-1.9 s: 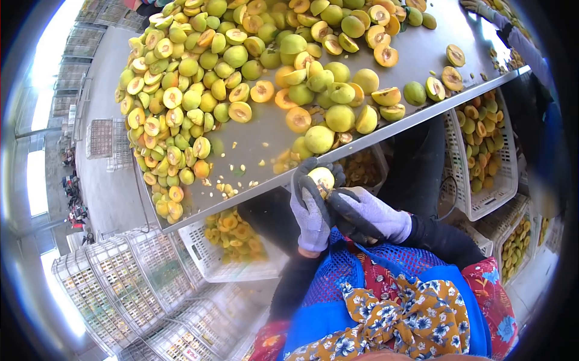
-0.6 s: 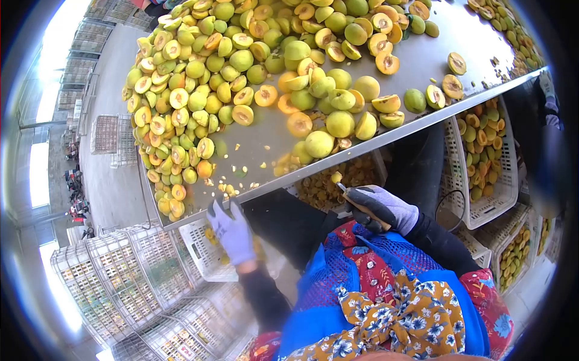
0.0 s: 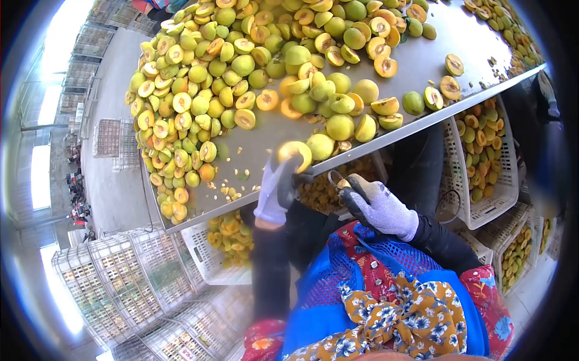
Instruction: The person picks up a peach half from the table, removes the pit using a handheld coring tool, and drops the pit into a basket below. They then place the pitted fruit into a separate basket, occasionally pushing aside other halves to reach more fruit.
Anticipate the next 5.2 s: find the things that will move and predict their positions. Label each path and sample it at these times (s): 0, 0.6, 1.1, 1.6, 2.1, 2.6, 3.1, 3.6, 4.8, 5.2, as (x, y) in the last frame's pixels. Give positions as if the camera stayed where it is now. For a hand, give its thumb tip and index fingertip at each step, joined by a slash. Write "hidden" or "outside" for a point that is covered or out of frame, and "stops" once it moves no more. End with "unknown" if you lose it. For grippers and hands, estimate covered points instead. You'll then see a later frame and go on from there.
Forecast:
wooden-handled coring tool: (344, 185) (336, 199) (351, 216) (357, 220) (356, 217) (346, 199) (346, 193) (328, 195) (360, 210) (356, 204)
orange-fleshed peach half: (295, 156) (322, 191) (333, 193) (341, 198) (333, 189) hidden hidden hidden hidden hidden
yellow peach half: (244, 118) (244, 118) (244, 118) (244, 118) (244, 118) (244, 118) (265, 124) (314, 190) (316, 199) hidden
left hand: (294, 152)/(294, 142) (339, 197)/(318, 176) (323, 191)/(330, 181) (326, 190)/(344, 187) (355, 199)/(334, 177) (232, 217)/(219, 212) (263, 125)/(254, 115) (324, 195)/(313, 175) (326, 204)/(311, 185) (283, 176)/(264, 165)
right hand: (345, 197)/(346, 189) (334, 211)/(344, 201) (346, 201)/(349, 227) (350, 202)/(353, 223) (357, 201)/(357, 227) (344, 204)/(344, 205) (347, 203)/(353, 199) (333, 210)/(343, 198) (361, 195)/(357, 223) (351, 202)/(352, 216)

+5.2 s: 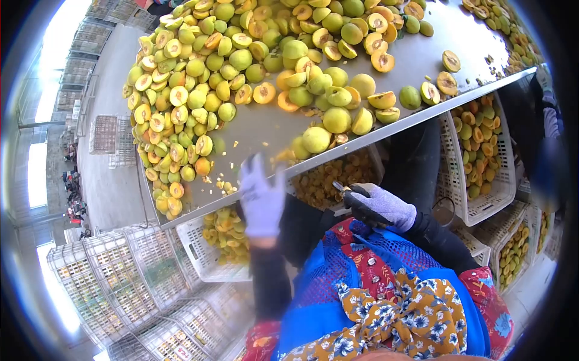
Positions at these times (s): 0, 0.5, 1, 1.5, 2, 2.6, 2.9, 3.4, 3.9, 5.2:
wooden-handled coring tool: (353, 196) (341, 183) (329, 196) (346, 205) (347, 209) (352, 199) (344, 195) (341, 186) (328, 195) (333, 209)
yellow-green peach half: (316, 140) (302, 167) (317, 183) (326, 186) (331, 191) hidden hidden hidden hidden hidden
small yellow-green peach half: (299, 148) (299, 148) (299, 148) (299, 148) (299, 148) (299, 148) (299, 148) (298, 170) (314, 186) (323, 195)
left hand: (279, 168)/(260, 157) (269, 154)/(297, 143) (304, 176)/(313, 165) (316, 183)/(324, 169) (321, 183)/(334, 176) (264, 205)/(249, 200) (292, 155)/(275, 149) (284, 171)/(288, 149) (296, 178)/(315, 165) (306, 187)/(324, 180)
right hand: (348, 194)/(349, 208) (343, 196)/(347, 189) (324, 211)/(332, 206) (343, 188)/(347, 209) (345, 195)/(348, 214) (349, 194)/(344, 206) (345, 203)/(343, 175) (342, 201)/(345, 186) (330, 209)/(335, 197) (330, 216)/(333, 222)

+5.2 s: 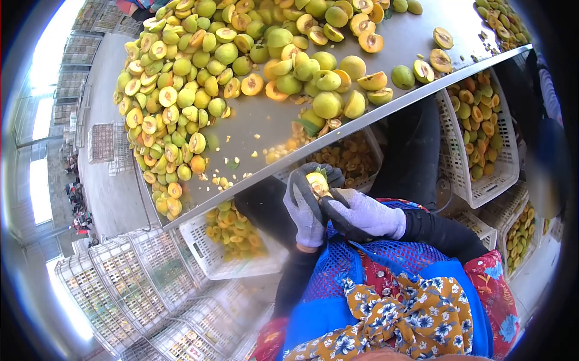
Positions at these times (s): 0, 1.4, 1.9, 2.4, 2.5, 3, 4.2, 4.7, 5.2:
wooden-handled coring tool: (327, 198) (352, 175) (319, 167) (322, 182) (324, 187) (339, 194) (364, 184) (344, 208) (350, 226)
orange peach half: (275, 91) (278, 95) (298, 157) (308, 179) (313, 182) (322, 173) hidden hidden hidden
large yellow-green peach half: (327, 105) (327, 105) (327, 105) (327, 105) (327, 105) (327, 105) (325, 155) (331, 201) (335, 206)
left hand: (297, 176)/(317, 168) (277, 96)/(265, 95) (307, 162)/(296, 140) (329, 183)/(314, 163) (331, 184)/(318, 163) (309, 161)/(329, 164) (306, 144)/(326, 127) (316, 191)/(334, 189) (334, 206)/(339, 194)
right hand: (324, 204)/(328, 211) (350, 182)/(346, 160) (324, 182)/(331, 169) (325, 197)/(335, 185) (327, 199)/(336, 191) (333, 177)/(335, 202) (366, 199)/(367, 189) (344, 223)/(351, 211) (348, 210)/(346, 231)

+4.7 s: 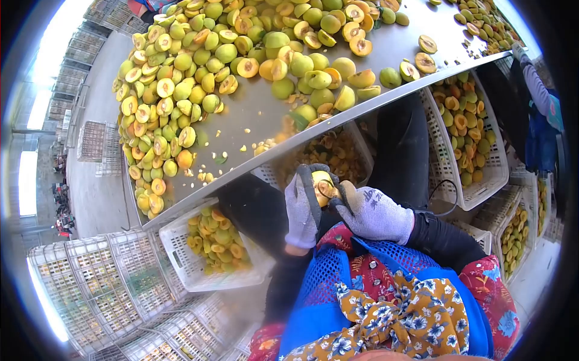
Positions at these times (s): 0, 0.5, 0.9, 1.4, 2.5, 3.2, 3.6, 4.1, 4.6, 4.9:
wooden-handled coring tool: (336, 192) (343, 210) (343, 194) (342, 182) (311, 169) (342, 150) (368, 142) (374, 137) (371, 141) (343, 134)
large yellow-green peach half: (321, 186) (325, 192) (265, 193) hidden hidden hidden hidden hidden hidden hidden
green peach half: (304, 115) (304, 115) (304, 115) (301, 107) (300, 164) hidden hidden hidden hidden hidden
pale yellow peach half: (279, 69) (279, 69) (279, 69) (279, 69) (279, 69) (279, 69) (279, 69) (279, 69) (278, 70) (310, 111)
handful of peach scraps: (268, 144) (268, 144) (268, 144) (268, 144) (268, 144) (268, 144) (298, 120) (318, 140) hidden hidden
left hand: (306, 170)/(325, 171) (325, 186)/(330, 178) (281, 190)/(266, 184) (311, 112)/(293, 102) (278, 149)/(294, 145) (199, 191)/(187, 187) (316, 112)/(311, 108) (327, 132)/(324, 122) (289, 82)/(276, 83) (281, 94)/(307, 96)
right hand: (337, 208)/(343, 196) (340, 194)/(339, 215) (343, 178)/(335, 204) (339, 170)/(344, 192) (306, 174)/(314, 185) (339, 156)/(339, 165) (363, 150)/(362, 154) (371, 144)/(369, 148) (366, 148)/(366, 150) (348, 146)/(353, 138)

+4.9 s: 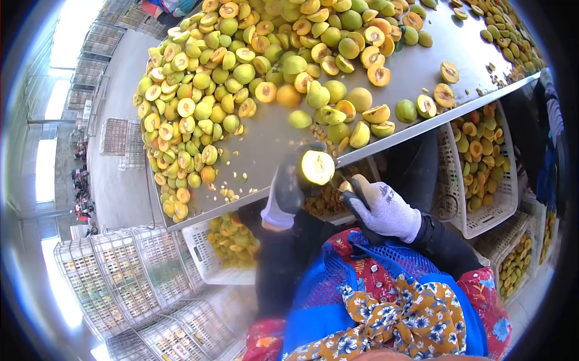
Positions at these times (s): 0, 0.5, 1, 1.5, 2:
wooden-handled coring tool: (346, 188) (362, 214) (348, 225) (345, 237) (335, 223)
pale yellow peach half: (318, 167) (353, 211) (339, 222) (330, 213) (273, 221)
left hand: (292, 151)/(318, 146) (331, 207)/(342, 186) (319, 212)/(337, 200) (316, 201)/(332, 197) (273, 214)/(261, 205)
right hand: (348, 201)/(355, 191) (364, 228)/(371, 217) (349, 240)/(355, 227) (338, 225)/(339, 242) (331, 210)/(326, 233)

